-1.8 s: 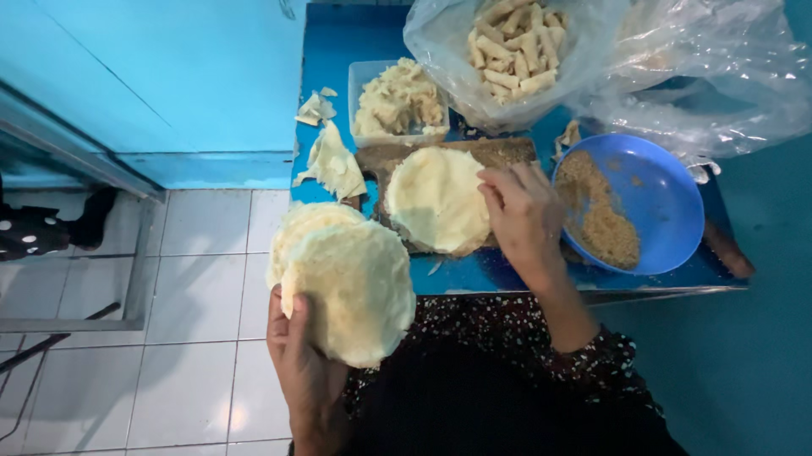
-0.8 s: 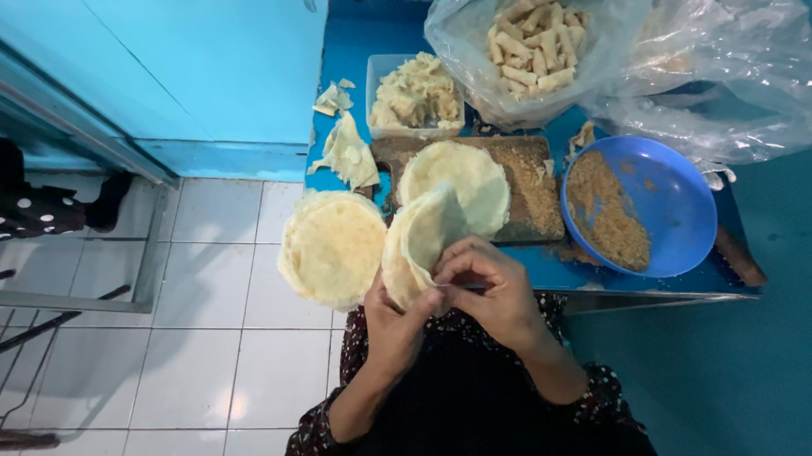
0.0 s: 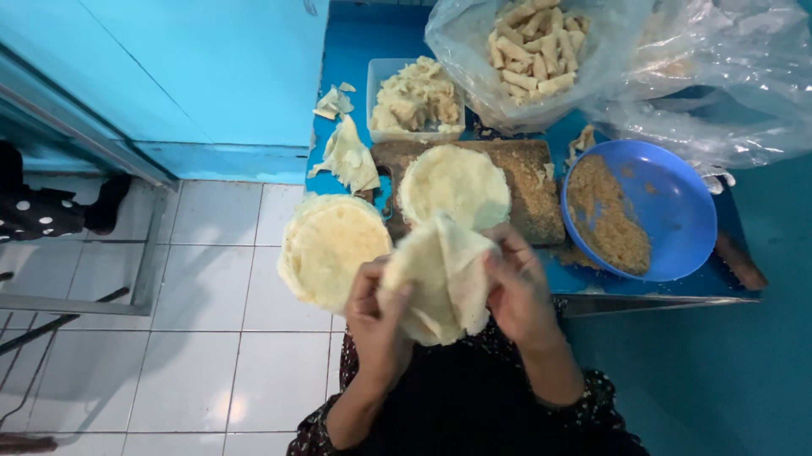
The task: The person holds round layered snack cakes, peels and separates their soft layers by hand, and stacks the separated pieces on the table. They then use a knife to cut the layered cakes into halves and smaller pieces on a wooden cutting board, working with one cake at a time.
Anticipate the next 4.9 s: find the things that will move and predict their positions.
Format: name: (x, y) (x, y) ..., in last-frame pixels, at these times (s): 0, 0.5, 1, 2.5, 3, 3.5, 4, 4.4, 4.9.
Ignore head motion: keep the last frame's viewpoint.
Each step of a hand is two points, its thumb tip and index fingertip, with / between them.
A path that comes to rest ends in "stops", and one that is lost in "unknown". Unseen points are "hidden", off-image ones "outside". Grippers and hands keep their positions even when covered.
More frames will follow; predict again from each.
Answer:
bunch of round pale pastry layers: (421, 281) (410, 299) (368, 304) (304, 291) (312, 290) (398, 254) (406, 251) (395, 251) (409, 273)
thin round pastry sheet: (467, 272) (467, 293) (491, 305) (449, 192) (455, 195) stops
left hand: (415, 289)/(404, 276) (404, 305)/(390, 307) (312, 302)/(317, 276) (262, 301)/(262, 291) (278, 299)/(275, 286) (359, 264)/(381, 243) (391, 266)/(389, 248) (393, 270)/(380, 253) (401, 289)/(402, 293)
right hand: (484, 264)/(485, 245) (494, 283)/(467, 247) (543, 270)/(507, 265) (474, 206)/(456, 178) (477, 242)/(478, 232) (414, 290)/(418, 269) (431, 272)/(427, 271) (450, 252)/(428, 244) (423, 301)/(433, 272)

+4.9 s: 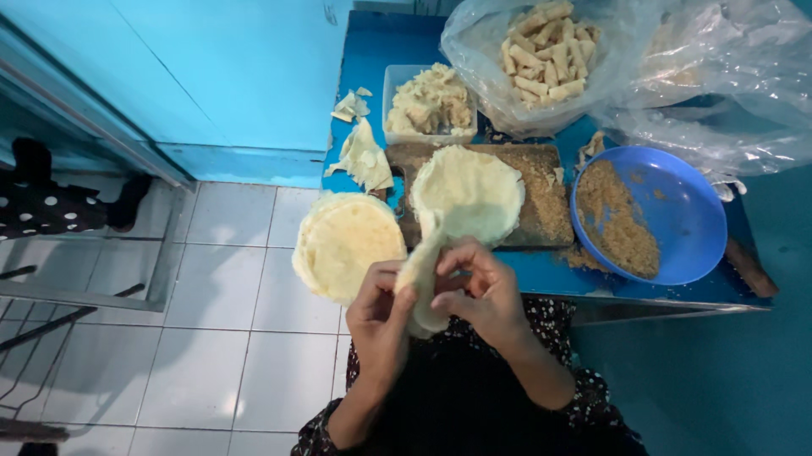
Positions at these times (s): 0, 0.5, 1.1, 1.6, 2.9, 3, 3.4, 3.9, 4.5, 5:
bunch of round pale pastry layers: (420, 272) (429, 276) (432, 269) (438, 271) (392, 321) (375, 323) (303, 308) (316, 306) (335, 302) (426, 268)
thin round pastry sheet: hidden hidden hidden hidden (478, 309) (497, 298) (630, 169) (466, 192) stops
left hand: (411, 287)/(413, 292) (409, 291)/(415, 299) (434, 309)/(424, 304) (430, 306)/(421, 315) (355, 312)/(358, 302) (326, 316)/(336, 293) (260, 314)/(263, 284) (273, 308)/(282, 291) (294, 297)/(306, 277) (404, 270)/(417, 255)
right hand: (433, 300)/(443, 271) (455, 292)/(444, 282) (448, 309)/(450, 298) (451, 316)/(450, 306) (511, 271)/(474, 262) (543, 265)/(511, 253) (637, 154)/(643, 137) (485, 224)/(477, 218) (502, 218)/(502, 200) (451, 280)/(451, 274)

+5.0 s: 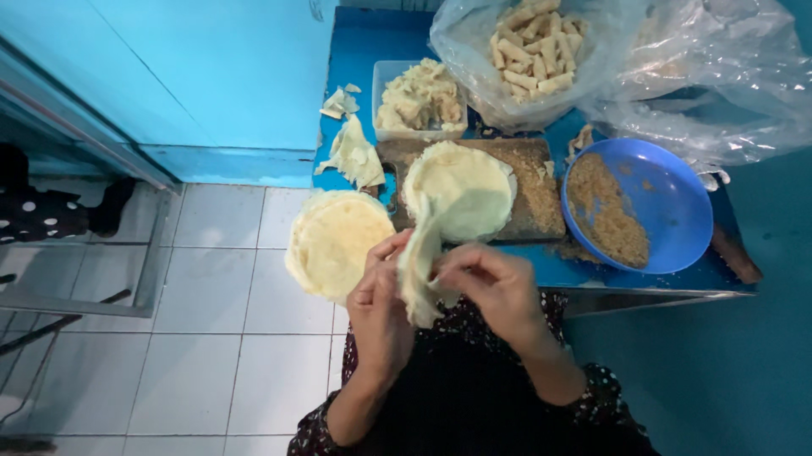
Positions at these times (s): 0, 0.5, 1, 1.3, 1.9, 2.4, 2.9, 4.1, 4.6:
bunch of round pale pastry layers: (420, 263) (415, 265) (332, 268) (335, 266) (343, 262) (355, 238) (339, 234) (360, 238) (351, 237)
thin round pastry sheet: hidden (457, 260) (584, 229) (518, 139) (461, 180) (502, 197) (487, 225) (464, 180) (464, 180)
left hand: (397, 266)/(410, 250) (411, 275)/(403, 256) (304, 281)/(298, 256) (304, 278)/(300, 256) (313, 269)/(308, 249) (352, 239)/(319, 204) (437, 231)/(441, 224) (311, 232)/(309, 203) (290, 269)/(278, 246)
right hand: (444, 275)/(445, 269) (473, 252)/(461, 225) (621, 213)/(586, 199) (519, 178)/(503, 161) (474, 208)/(475, 199) (508, 157)/(505, 144) (519, 179)/(513, 162) (429, 275)/(420, 254) (393, 216)/(391, 219)

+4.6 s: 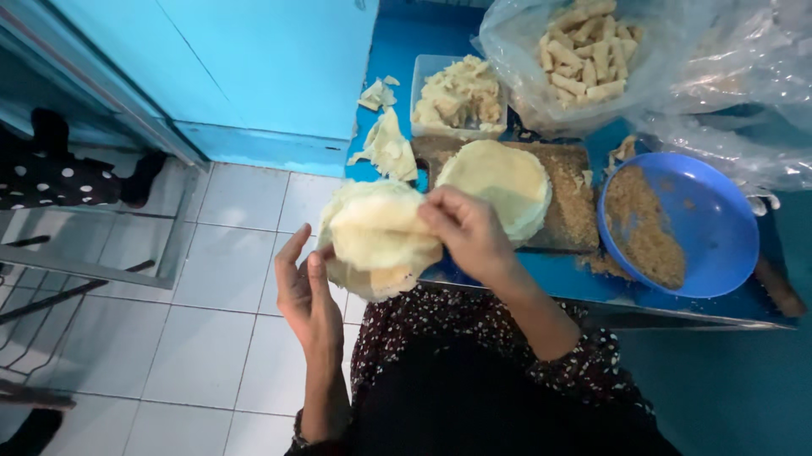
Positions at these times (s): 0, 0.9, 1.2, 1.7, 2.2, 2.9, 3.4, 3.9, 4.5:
bunch of round pale pastry layers: (378, 231) (422, 255) (402, 289) (386, 228) stops
thin round layered pastry: hidden (467, 233) (541, 233) (678, 238) (470, 250) (461, 260) (483, 257) (453, 296) (342, 292)
thin round pastry sheet: hidden hidden hidden hidden hidden hidden hidden (508, 317) (595, 134)
left hand: (317, 257)/(306, 232) (411, 266)/(420, 246) (355, 280)/(365, 257) (344, 238)/(314, 197) (383, 256)/(449, 243) (433, 275)/(460, 261) (479, 290)/(484, 293) (435, 281)/(451, 277) (293, 289)/(309, 264)
right hand: (422, 213)/(419, 216) (512, 217)/(487, 201) (595, 218)/(568, 197) (730, 260)/(729, 225) (458, 312)/(457, 292) (494, 310)/(502, 273) (490, 292)/(496, 287) (512, 287)/(507, 272) (582, 166)/(579, 149)

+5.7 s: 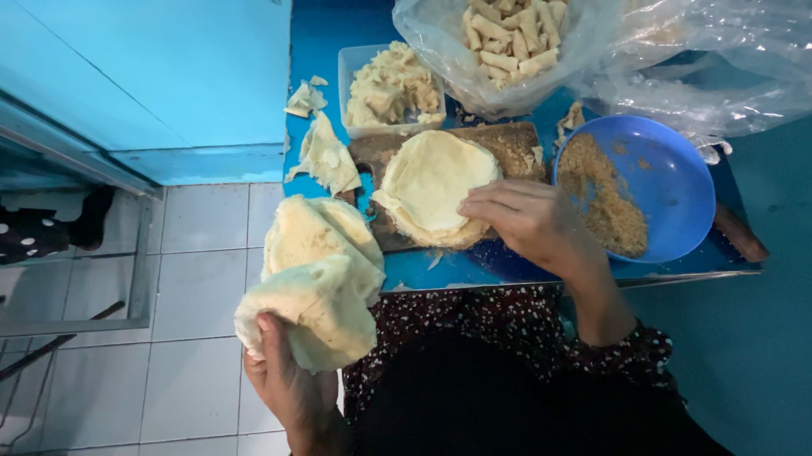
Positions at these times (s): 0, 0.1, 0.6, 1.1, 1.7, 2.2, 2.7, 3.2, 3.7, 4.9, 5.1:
thin round layered pastry: (311, 312) (311, 313) (404, 263) (418, 256) (492, 271) (472, 297) (459, 275) (464, 291) (456, 291) (460, 290) (449, 288)
left hand: (260, 319)/(277, 291) (262, 320)/(279, 291) (356, 285)/(392, 259) (435, 292)/(439, 272) (438, 305)/(406, 243) (423, 296)/(417, 260) (447, 288)/(452, 262) (431, 299)/(439, 297) (452, 307)/(449, 303) (428, 318)/(405, 277) (440, 318)/(445, 300)
right hand: (486, 212)/(466, 207) (484, 216)/(466, 213) (412, 329)/(421, 285) (440, 286)/(440, 277) (535, 241)/(495, 227) (514, 275)/(496, 255) (458, 292)/(458, 273) (489, 291)/(481, 263) (468, 289)/(474, 274) (496, 292)/(496, 267) (481, 288)/(483, 270)

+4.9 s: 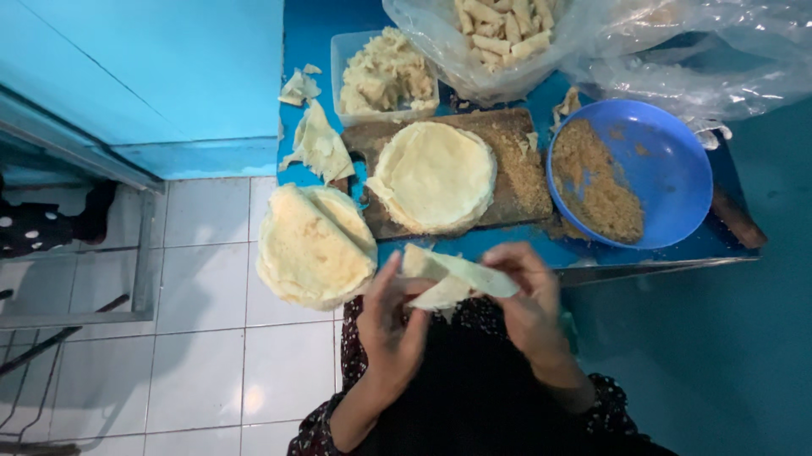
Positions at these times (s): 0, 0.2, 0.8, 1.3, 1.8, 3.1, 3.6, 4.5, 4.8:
thin round layered pastry: (454, 279) (444, 278) (457, 282) (451, 284) (432, 284) (291, 315) (344, 312) (439, 209) (440, 156)
thin round pastry sheet: hidden hidden hidden (479, 286) (487, 276) (426, 169) (430, 162) (430, 162) hidden
left hand: (423, 307)/(399, 266) (435, 307)/(440, 288) (435, 291)/(442, 285) (450, 298)/(430, 264) (410, 290)/(405, 279) (244, 326)/(244, 312) (308, 305)/(310, 286) (395, 185)/(415, 193) (413, 130)/(407, 136)
right hand: (491, 281)/(491, 256) (476, 278)/(479, 259) (506, 264)/(497, 248) (483, 275)/(487, 259) (517, 259)/(512, 243) (462, 211)/(449, 204) (474, 236)/(465, 182) (486, 184)/(476, 171) (463, 137)/(464, 103)

